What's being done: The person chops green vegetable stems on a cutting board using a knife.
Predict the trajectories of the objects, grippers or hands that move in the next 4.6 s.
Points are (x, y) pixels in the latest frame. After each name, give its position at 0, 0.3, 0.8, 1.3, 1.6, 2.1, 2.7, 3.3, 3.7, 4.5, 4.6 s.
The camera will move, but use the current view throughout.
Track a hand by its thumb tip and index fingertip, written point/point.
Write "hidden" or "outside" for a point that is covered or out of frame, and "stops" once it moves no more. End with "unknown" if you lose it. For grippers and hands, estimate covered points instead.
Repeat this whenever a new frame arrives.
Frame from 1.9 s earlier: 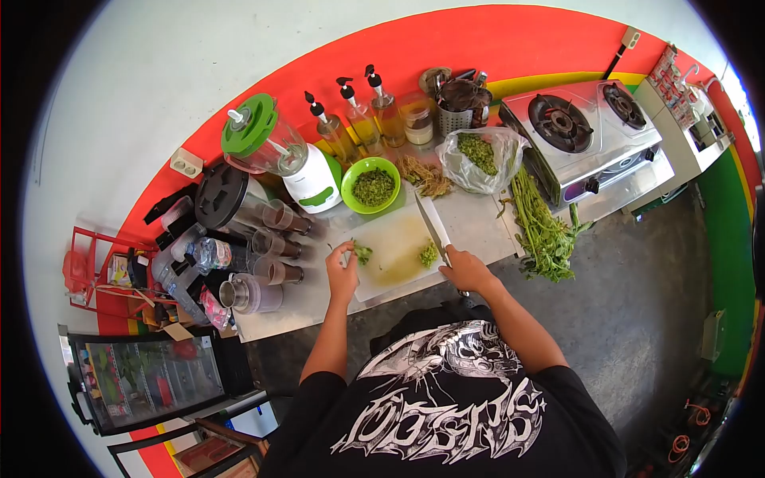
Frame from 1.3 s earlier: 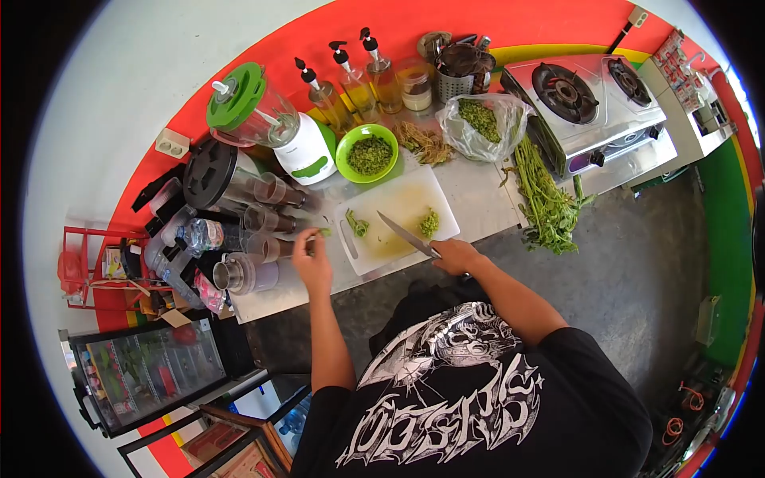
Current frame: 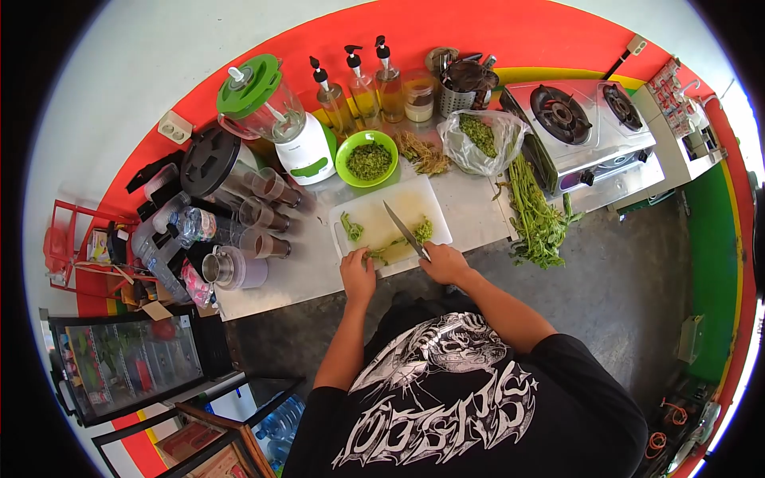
kitchen knife: (409, 235) (409, 236) (407, 230) (402, 235) (401, 238) (398, 237) (397, 241) (421, 224) (404, 233) (398, 230) (398, 230)
left hand: (370, 261)/(367, 251) (352, 263)/(351, 252) (397, 246)/(397, 239) (399, 253)/(400, 247) (396, 247)/(395, 242) (397, 249)/(397, 246) (396, 251)/(396, 248) (404, 242)/(403, 240) stops
right hand: (423, 261)/(428, 251) (424, 262)/(433, 258) (421, 267)/(429, 255) (418, 271)/(423, 260) (421, 273)/(425, 262) (418, 268)/(421, 254) (416, 280)/(419, 263) (436, 260)/(441, 248) (422, 266)/(425, 256) stops

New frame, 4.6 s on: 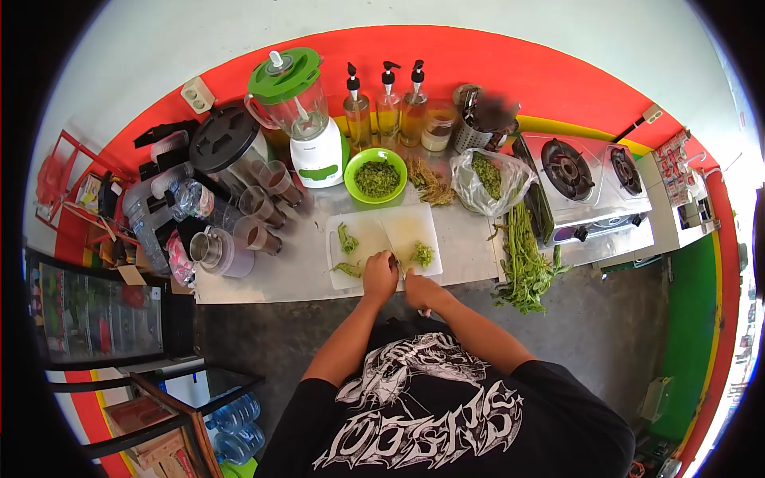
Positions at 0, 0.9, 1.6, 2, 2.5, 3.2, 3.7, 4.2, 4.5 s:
kitchen knife: (393, 251) (391, 255) (389, 252) (387, 255) (384, 258) (381, 261) (378, 261) (374, 258) (387, 261)
left hand: (393, 264)/(393, 262) (390, 269)/(391, 264) (387, 269)/(388, 265) (385, 271)/(387, 265) (383, 270)/(384, 265) (381, 271)/(380, 267) (378, 272)/(377, 268) (376, 277)/(378, 273) (380, 270)/(380, 265)
right hand: (413, 295)/(416, 285) (409, 293)/(412, 280) (406, 290)/(410, 280) (405, 292)/(408, 281) (401, 296)/(405, 284) (398, 297)/(402, 284) (393, 295)/(399, 285) (388, 296)/(393, 286) (398, 294)/(404, 285)

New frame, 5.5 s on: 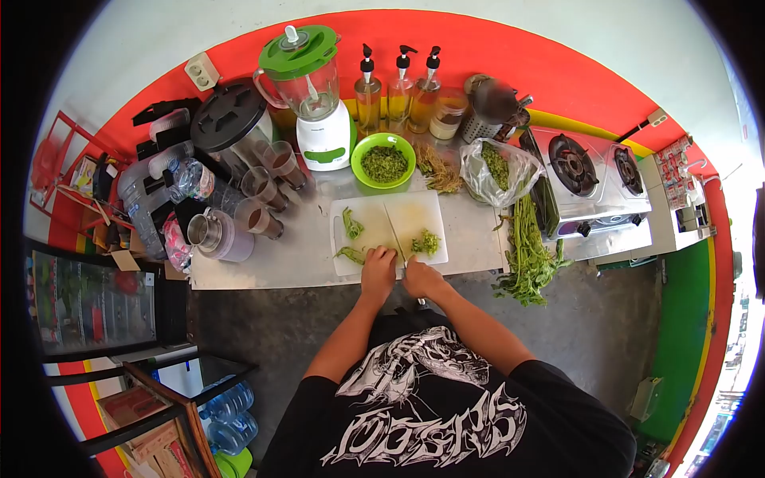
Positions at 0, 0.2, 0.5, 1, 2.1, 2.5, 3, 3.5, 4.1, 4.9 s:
kitchen knife: (398, 243) (398, 248) (395, 249) (403, 249) (424, 238) (402, 248) (398, 241) (393, 242) (390, 241) (386, 248)
left hand: (394, 259)/(394, 255) (393, 259)/(395, 254) (393, 258)/(394, 255) (362, 254)/(363, 250) (392, 257)/(390, 253) (379, 260)/(375, 257) (378, 267)/(385, 257) (378, 269)/(384, 256) (379, 269)/(384, 257) (381, 263)/(385, 254)

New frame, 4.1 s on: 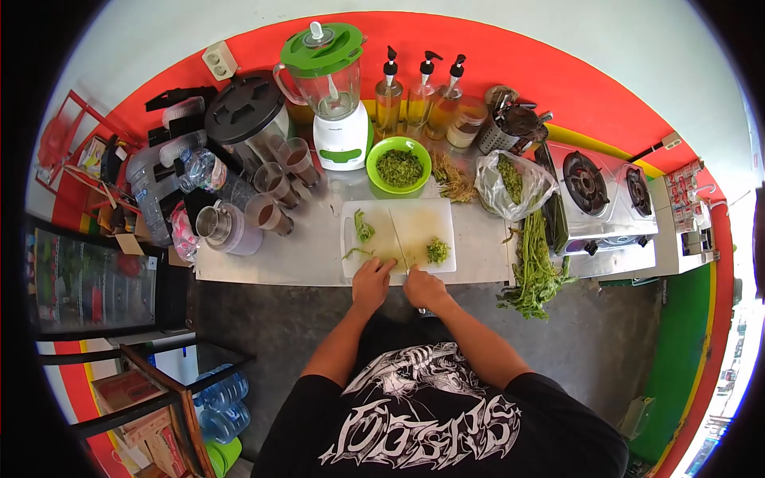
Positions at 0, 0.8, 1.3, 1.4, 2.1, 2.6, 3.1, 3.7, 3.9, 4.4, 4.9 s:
kitchen knife: (400, 246) (396, 253) (396, 250) (395, 251) (392, 252) (392, 254) (391, 256) (388, 254) (387, 253) (385, 258) (381, 257)
right hand: (406, 284)/(417, 277) (406, 290)/(416, 279) (408, 287)/(415, 278) (408, 291)/(414, 281) (403, 290)/(411, 281) (402, 293)/(412, 281) (401, 295)/(409, 285) (398, 291)/(407, 284) (400, 293)/(406, 284) (393, 296)/(402, 289) (391, 293)/(399, 285)

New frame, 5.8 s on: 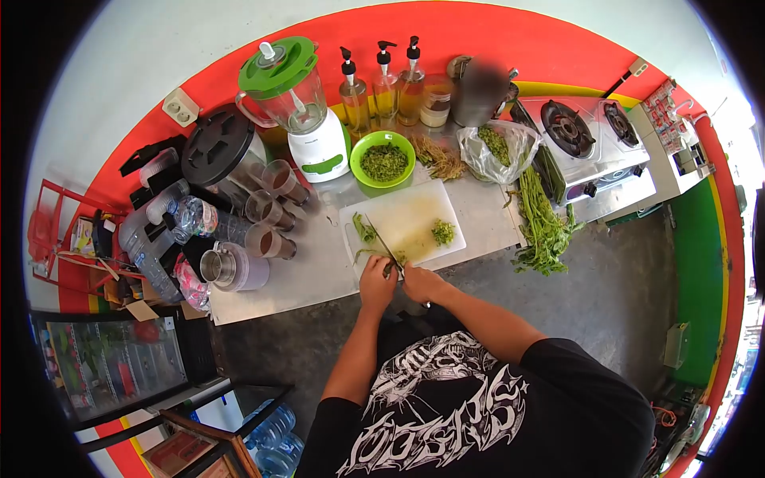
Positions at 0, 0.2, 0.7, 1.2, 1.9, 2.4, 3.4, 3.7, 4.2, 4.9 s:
kitchen knife: (388, 251) (403, 246) (420, 232) (413, 240) (406, 236) (405, 236) (422, 242) (412, 246) (434, 234) (421, 237)
long leafy green stem: (374, 253) (374, 252) (379, 250) (374, 251) (373, 250) (374, 251) (362, 251) (366, 255) (379, 250) (408, 248)
left hand: (393, 268)/(390, 262) (398, 260)/(395, 254) (412, 246)/(411, 241) (408, 249)/(407, 243) (409, 249)/(408, 244) (408, 248)/(407, 245) (359, 260)/(357, 249) (368, 261)/(364, 253) (380, 254)/(379, 252) (411, 253)/(410, 247)
right hand: (404, 284)/(412, 274) (421, 279)/(428, 270) (436, 268)/(443, 256) (431, 277)/(434, 265) (424, 272)/(428, 261) (421, 266)/(425, 255) (437, 273)/(441, 265) (423, 271)/(431, 263) (438, 263)/(448, 257) (431, 272)/(441, 267)

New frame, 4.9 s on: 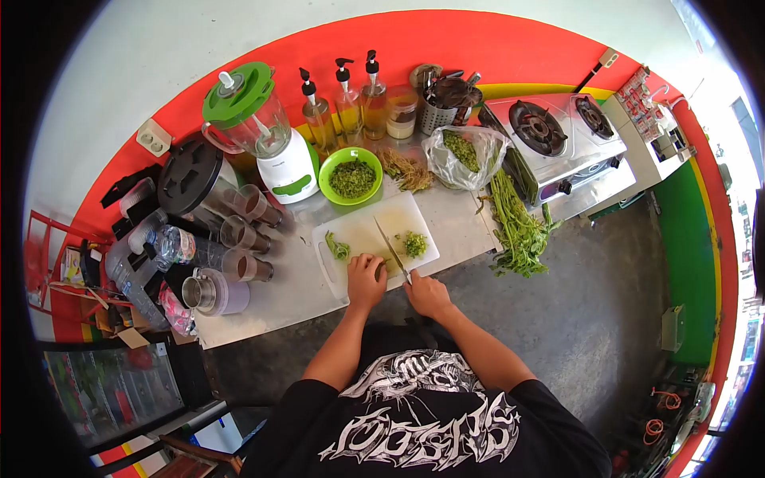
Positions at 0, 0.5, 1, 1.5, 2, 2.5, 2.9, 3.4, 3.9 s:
kitchen knife: (393, 251) (398, 255) (389, 246) (388, 249) (386, 252) (382, 252) (381, 253) stops

